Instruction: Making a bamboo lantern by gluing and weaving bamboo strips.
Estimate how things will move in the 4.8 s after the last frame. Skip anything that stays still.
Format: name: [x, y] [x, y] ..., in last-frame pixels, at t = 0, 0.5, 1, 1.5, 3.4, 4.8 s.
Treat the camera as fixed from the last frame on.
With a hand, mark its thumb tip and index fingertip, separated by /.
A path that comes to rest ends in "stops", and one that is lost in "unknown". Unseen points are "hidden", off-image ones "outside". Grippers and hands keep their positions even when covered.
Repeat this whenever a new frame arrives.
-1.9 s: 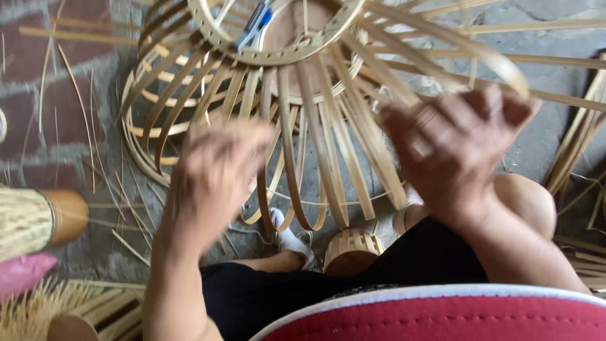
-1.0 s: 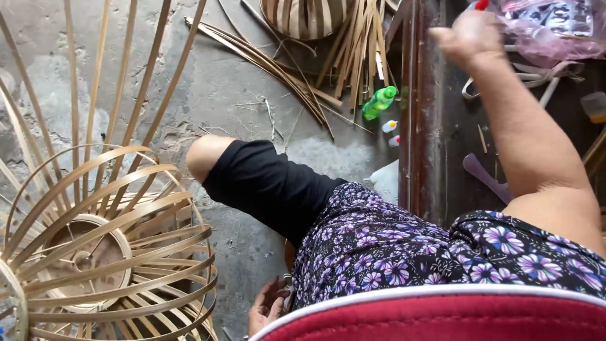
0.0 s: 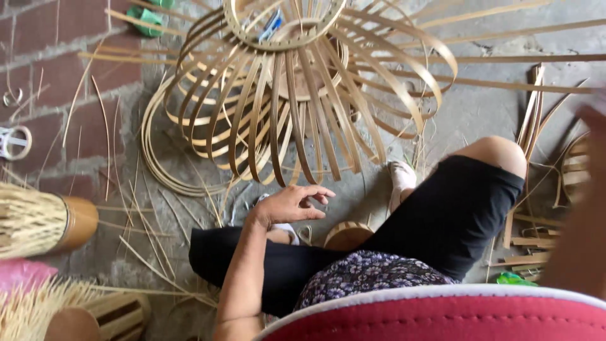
white glue bottle with red nozzle: [550, 117] outside outside outside outside hidden
left hand: [322, 220]/[332, 198] [337, 248]/[345, 232] [340, 252]/[345, 239] [341, 256]/[346, 240] [345, 254]/[349, 240] [378, 228]/[378, 215]

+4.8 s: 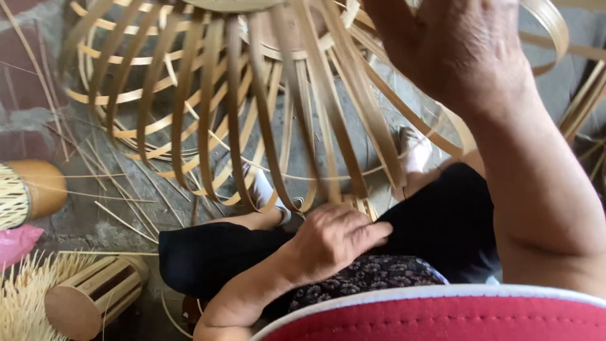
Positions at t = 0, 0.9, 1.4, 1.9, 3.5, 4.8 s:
white glue bottle with red nozzle: hidden hidden hidden hidden [340, 6] outside
bamboo lantern frame: [270, 62] [273, 66] [267, 67] [265, 69] [263, 70] [248, 80]
left hand: [382, 250]/[383, 237] [398, 199]/[403, 183] [407, 188]/[398, 186] [411, 189]/[406, 182] [410, 206]/[410, 203] [378, 194]/[379, 176]

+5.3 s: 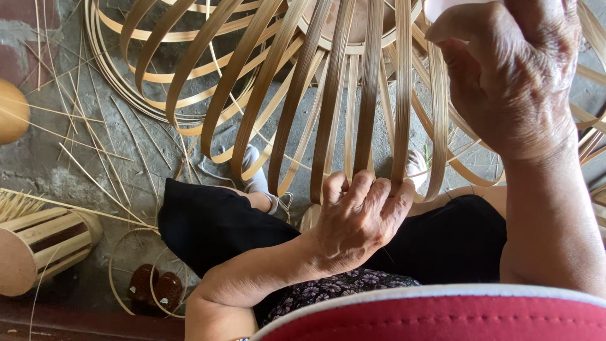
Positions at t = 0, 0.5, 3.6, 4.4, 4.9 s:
white glue bottle with red nozzle: [443, 12] [444, 8] [426, 8] [439, 2] [437, 9]
bamboo lantern frame: [341, 52] [339, 51] [344, 52] [328, 54] [332, 50]
left hand: [404, 201]/[407, 184] [405, 202]/[408, 186] [358, 172]/[351, 174] [349, 160]/[338, 156] [362, 171]/[343, 153]

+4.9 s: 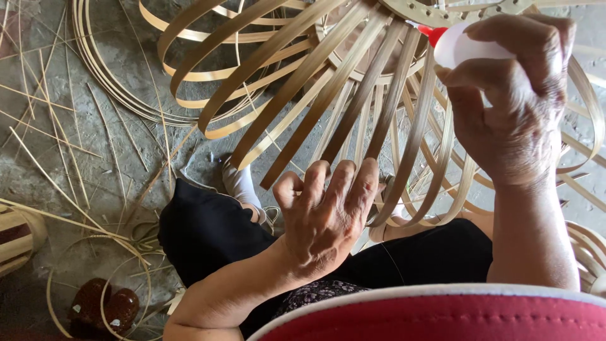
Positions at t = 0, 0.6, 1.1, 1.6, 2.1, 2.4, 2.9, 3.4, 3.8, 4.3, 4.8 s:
white glue bottle with red nozzle: [469, 47] [463, 50] [448, 47] [455, 36] [454, 37] [445, 35] [445, 31] [450, 21] [445, 22] [419, 10] outside
bamboo lantern frame: [374, 62] [368, 60] [361, 62] [358, 59] [348, 56] [343, 55] [316, 57] [283, 67] [283, 67] [281, 53] [272, 52]
left hand: [379, 180]/[370, 162] [360, 166]/[356, 154] [330, 140]/[325, 134] [305, 116]/[297, 110] [291, 110]/[281, 106] [294, 112]/[285, 107] [226, 90]/[214, 81] [167, 84]/[154, 67] [193, 88]/[177, 74] [200, 88]/[184, 72] [210, 89]/[193, 74]
right hand: [460, 85]/[463, 87] [458, 83]/[452, 89] [446, 74]/[438, 80] [446, 67]/[450, 66] [445, 67]/[449, 70] [439, 66]/[433, 68] [445, 67]/[439, 69] [453, 61]/[450, 63] [442, 55]/[441, 54] [430, 43]/[414, 43] [415, 28]/[404, 30]

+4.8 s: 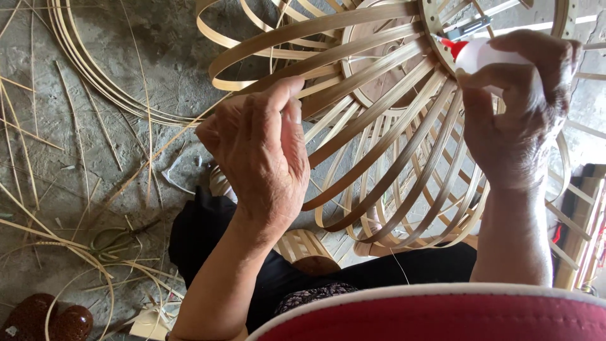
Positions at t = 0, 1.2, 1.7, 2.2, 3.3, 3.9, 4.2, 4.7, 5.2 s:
white glue bottle with red nozzle: [486, 60] [484, 70] [497, 59] [477, 48] [492, 31] [483, 32] [494, 25] [485, 26] [491, 51]
bamboo lantern frame: [398, 85] [393, 79] [391, 82] [392, 81] [394, 78] [387, 73] [389, 75] [393, 76] [395, 75]
left hand: [302, 102]/[294, 84] [323, 121]/[321, 102] [322, 122]/[320, 103] [320, 124]/[321, 105] [319, 92]/[310, 71] [317, 90]/[310, 62] [312, 97]/[305, 62] [324, 90]/[305, 47] [324, 96]/[314, 71]
right hand: [473, 82]/[476, 85] [479, 101]/[473, 101] [484, 86]/[487, 89] [479, 80]/[470, 79] [494, 69]/[492, 65] [491, 68]/[479, 67] [496, 58]/[494, 56] [498, 66]/[485, 62] [489, 78]/[488, 78]

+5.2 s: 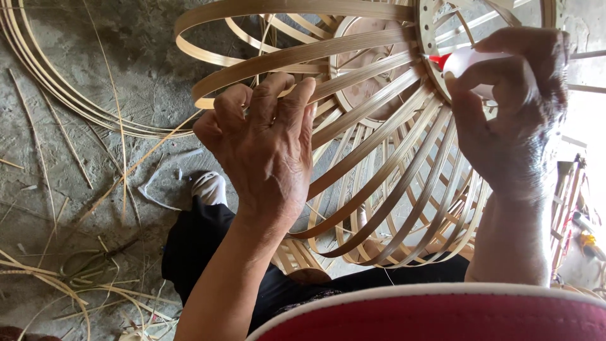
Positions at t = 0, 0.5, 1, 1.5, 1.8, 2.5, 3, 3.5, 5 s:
white glue bottle with red nozzle: [472, 66] [465, 65] [477, 82] [465, 90] [465, 90] [484, 105] [528, 129] [577, 154] outside
bamboo lantern frame: [388, 90] [389, 91] [390, 95] [388, 96] [388, 94] [394, 94] [494, 142] [517, 144] [575, 171]
left hand: [317, 109]/[308, 85] [317, 105]/[310, 82] [315, 114]/[305, 85] [319, 113]/[310, 85] [321, 111]/[311, 81] [327, 110]/[324, 82] [320, 117]/[330, 98] [313, 101]/[328, 76] [259, 75]/[272, 63]
right hand: [469, 90]/[470, 92] [474, 96]/[467, 98] [472, 105]/[476, 112] [465, 112]/[462, 119] [463, 112]/[464, 117] [473, 118]/[488, 118] [433, 118]/[440, 101] [584, 167]/outside outside

